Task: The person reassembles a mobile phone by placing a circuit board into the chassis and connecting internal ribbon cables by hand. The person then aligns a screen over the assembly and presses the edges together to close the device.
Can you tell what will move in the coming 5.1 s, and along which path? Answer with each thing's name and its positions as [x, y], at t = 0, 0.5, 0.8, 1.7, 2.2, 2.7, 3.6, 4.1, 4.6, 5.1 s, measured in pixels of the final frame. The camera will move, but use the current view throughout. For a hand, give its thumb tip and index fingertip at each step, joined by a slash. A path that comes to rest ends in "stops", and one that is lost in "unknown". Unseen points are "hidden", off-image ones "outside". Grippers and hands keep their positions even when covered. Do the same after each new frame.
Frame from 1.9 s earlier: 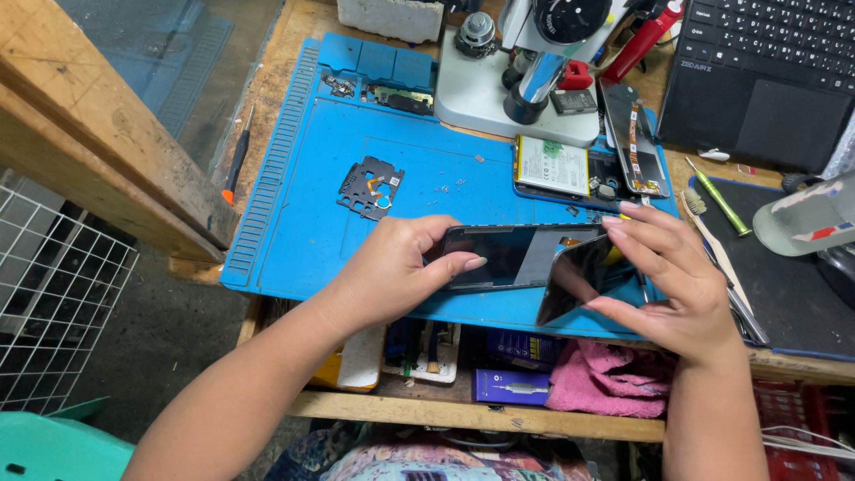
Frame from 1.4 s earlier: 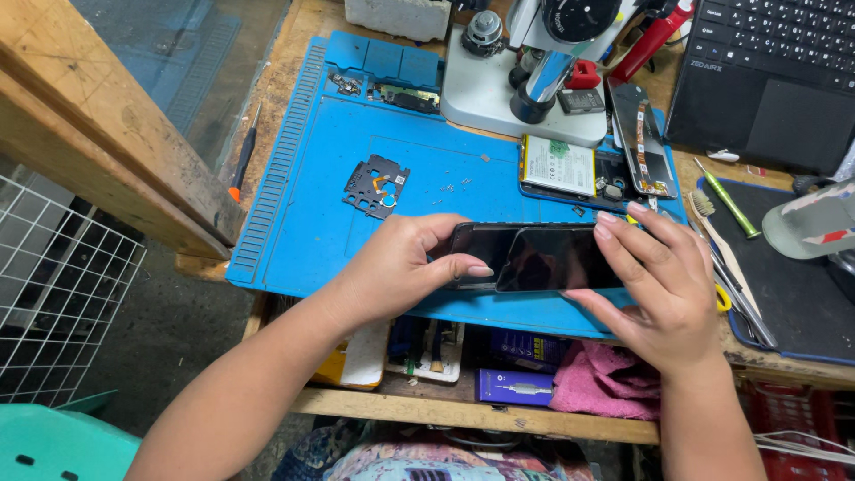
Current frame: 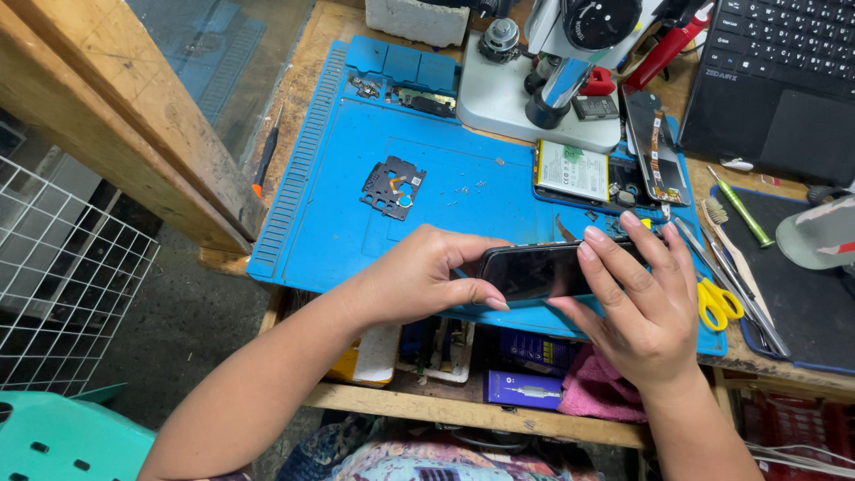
phone chassis with orange ribbon cable: [564, 273] hidden hidden hidden hidden [566, 254] [575, 322] [547, 333] [517, 302] [529, 345]
left hand: [503, 306]/[527, 258] [497, 266]/[517, 239] [488, 261]/[506, 237] [484, 254]/[498, 239] [488, 257]/[505, 240] [493, 270]/[500, 249] [495, 325]/[520, 326] [500, 339]/[539, 258] [510, 311]/[559, 287] [522, 342]/[564, 324]
right hand: [554, 297]/[581, 248] [555, 302]/[618, 237] [651, 264]/[664, 223] [652, 287]/[661, 259] [648, 280]/[659, 255] [637, 296]/[655, 263] [626, 361]/[618, 358] [596, 396]/[589, 392] [535, 371]/[522, 352] [564, 340]/[576, 328]

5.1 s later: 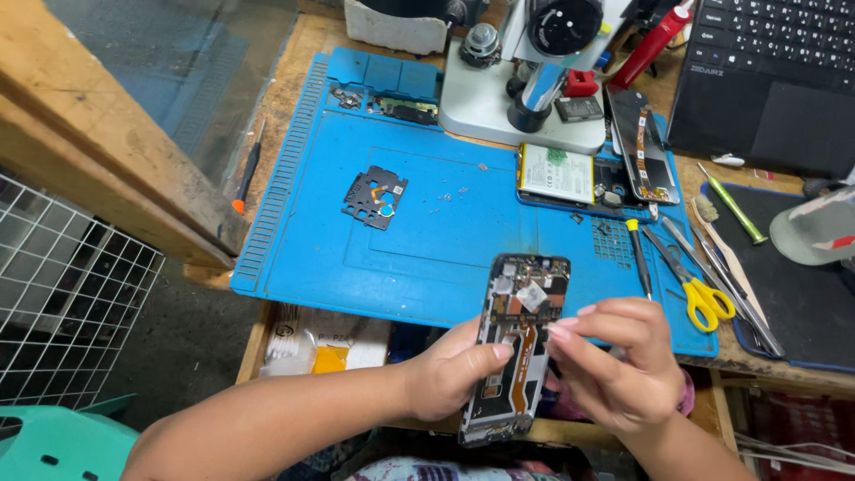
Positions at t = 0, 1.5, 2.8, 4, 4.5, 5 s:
phone chassis with orange ribbon cable: [514, 350] [515, 434] [533, 444] [557, 375] [560, 374] [556, 361]
left hand: [505, 348]/[551, 328] [507, 421]/[544, 419] [510, 471]/[516, 435] [515, 379]/[526, 331] [518, 381]/[524, 331] [518, 365]/[526, 323]
right hand: [548, 345]/[556, 333] [531, 426]/[540, 363] [524, 454]/[533, 448] [539, 392]/[588, 344] [538, 391]/[592, 337] [538, 379]/[576, 326]

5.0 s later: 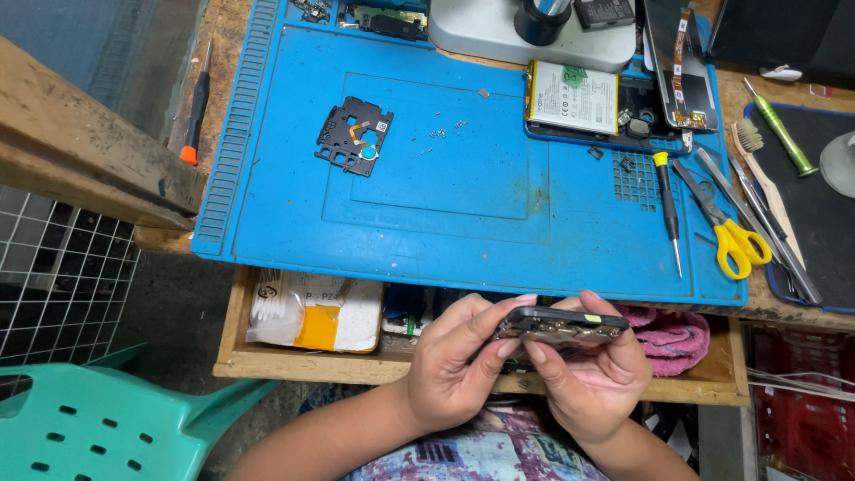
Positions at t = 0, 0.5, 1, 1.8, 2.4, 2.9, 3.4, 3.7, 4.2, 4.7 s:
phone chassis with orange ribbon cable: [558, 334] [545, 335] [552, 334] [536, 343] [539, 353] [531, 365] [528, 377] [516, 380] [495, 329] [524, 358]
left hand: [515, 341]/[525, 295] [518, 337]/[519, 274] [529, 342]/[528, 295] [513, 331]/[523, 274] [527, 372]/[511, 283] [518, 352]/[510, 312] [518, 389]/[526, 313] [500, 389]/[524, 343] [465, 350]/[489, 331] [455, 336]/[494, 330]
right hand: [538, 350]/[583, 293] [541, 338]/[582, 271] [541, 339]/[576, 285] [563, 321]/[580, 255] [571, 322]/[596, 248] [558, 330]/[580, 257] [545, 342]/[559, 265] [531, 354]/[547, 282] [535, 380]/[536, 303] [584, 333]/[563, 308]

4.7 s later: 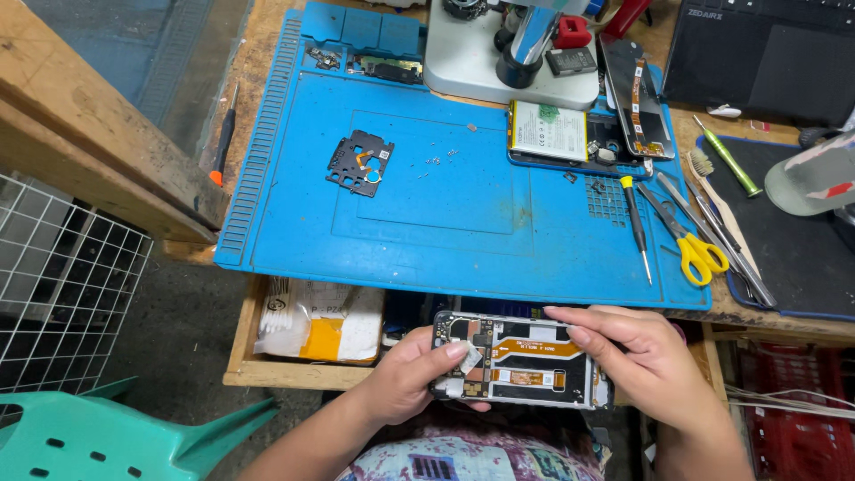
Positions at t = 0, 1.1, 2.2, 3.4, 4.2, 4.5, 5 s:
phone chassis with orange ribbon cable: [521, 361] [519, 350] [518, 350] [469, 250] [478, 243] [482, 247] [486, 248]
white phone battery with yellow edges: [549, 131] [547, 127] [568, 85] [670, 216] [538, 124] [544, 131] [544, 131]
left hand: [456, 341]/[493, 337] [458, 337]/[492, 336] [460, 337]/[494, 335] [429, 242]/[426, 198] [453, 290]/[441, 197] [457, 289]/[450, 199] [458, 290]/[452, 194]
right hand: [574, 335]/[555, 314] [555, 163]/[552, 106] [602, 106]/[596, 89] [686, 237]/[701, 226] [551, 151]/[542, 136] [618, 139]/[596, 109] [591, 153]/[590, 132]

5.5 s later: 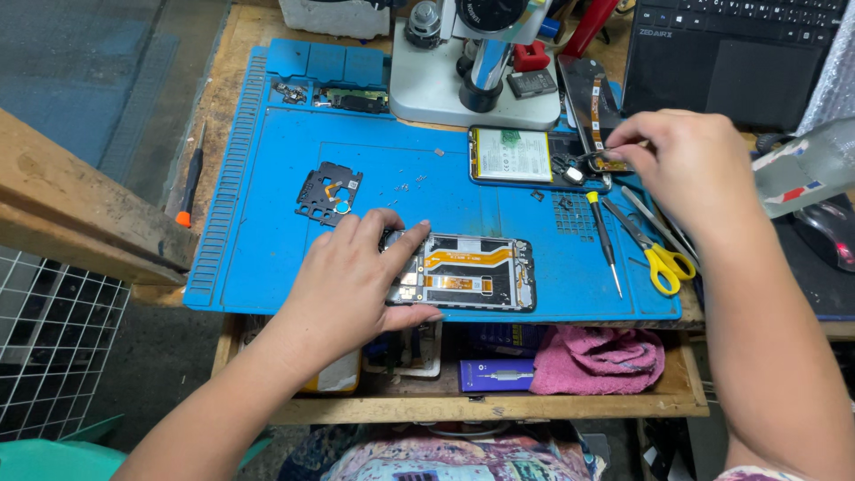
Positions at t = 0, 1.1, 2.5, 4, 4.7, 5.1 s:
small circuit board with thin wire: [601, 155] [544, 244] [551, 246] [538, 248] [547, 249] [539, 247]
left hand: [436, 315]/[421, 224] [508, 314]/[497, 236] stops
right hand: [608, 155]/[611, 139] [550, 262]/[547, 246] [565, 252]/[574, 223] [549, 274]/[529, 229] [567, 270]/[563, 249] [557, 278]/[538, 255]

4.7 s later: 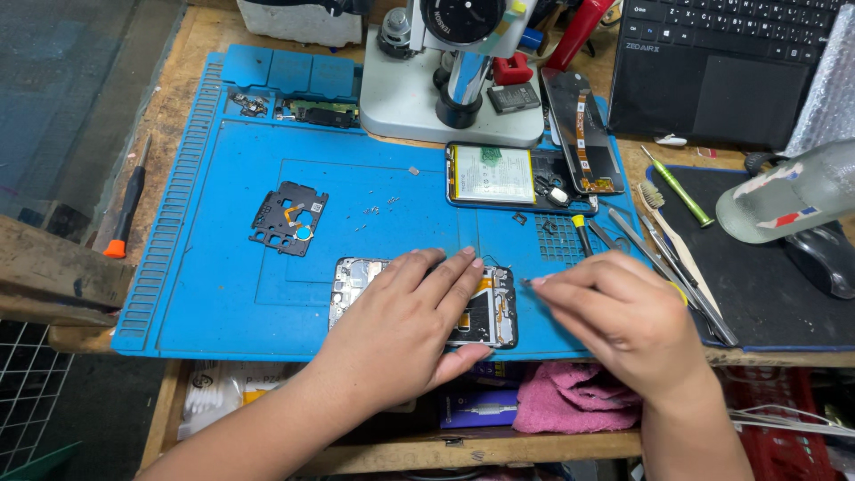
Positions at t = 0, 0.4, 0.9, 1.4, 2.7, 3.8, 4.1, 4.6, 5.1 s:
small circuit board with thin wire: [526, 282] [517, 279] [502, 288] stops
left hand: [483, 349]/[471, 262] [482, 352]/[468, 264] [480, 355]/[466, 266] [480, 353]/[466, 267] [479, 350]/[498, 289] stops
right hand: [547, 306]/[544, 284] [537, 314]/[516, 290] [539, 307]/[521, 288] [538, 312]/[512, 292] [533, 306]/[512, 301] [536, 296]/[515, 278] [535, 296]/[512, 277] [540, 302]/[519, 285] [545, 318]/[520, 301]

